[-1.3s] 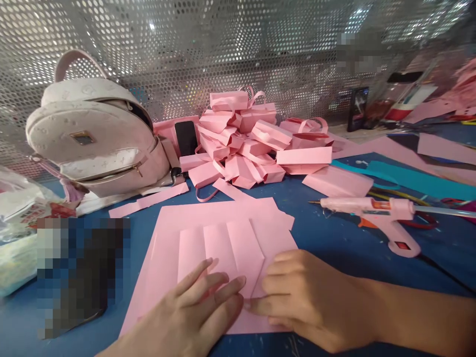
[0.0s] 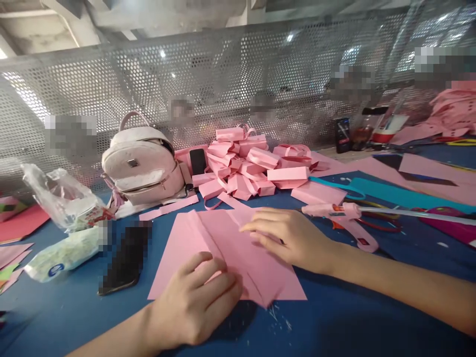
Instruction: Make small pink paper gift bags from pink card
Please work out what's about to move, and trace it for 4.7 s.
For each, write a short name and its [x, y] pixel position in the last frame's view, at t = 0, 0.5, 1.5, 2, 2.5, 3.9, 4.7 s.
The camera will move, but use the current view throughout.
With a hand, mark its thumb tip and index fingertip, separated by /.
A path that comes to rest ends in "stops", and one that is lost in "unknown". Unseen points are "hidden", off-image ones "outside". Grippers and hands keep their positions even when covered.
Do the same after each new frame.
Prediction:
creased pink card sheet: [237, 256] [247, 293] [250, 282] [252, 277] [251, 279] [252, 276] [253, 288]
left hand: [236, 292]/[244, 286] [206, 299]/[219, 301] [218, 280]/[232, 270] [217, 280]/[231, 270] [219, 283]/[231, 269] [217, 285]/[231, 270] [223, 287]/[238, 265]
right hand: [253, 233]/[242, 233] [236, 234]/[240, 231] [234, 246]/[238, 256] [231, 251]/[233, 252] [237, 251]/[234, 255] [237, 247]/[239, 258] [248, 270]/[241, 262]

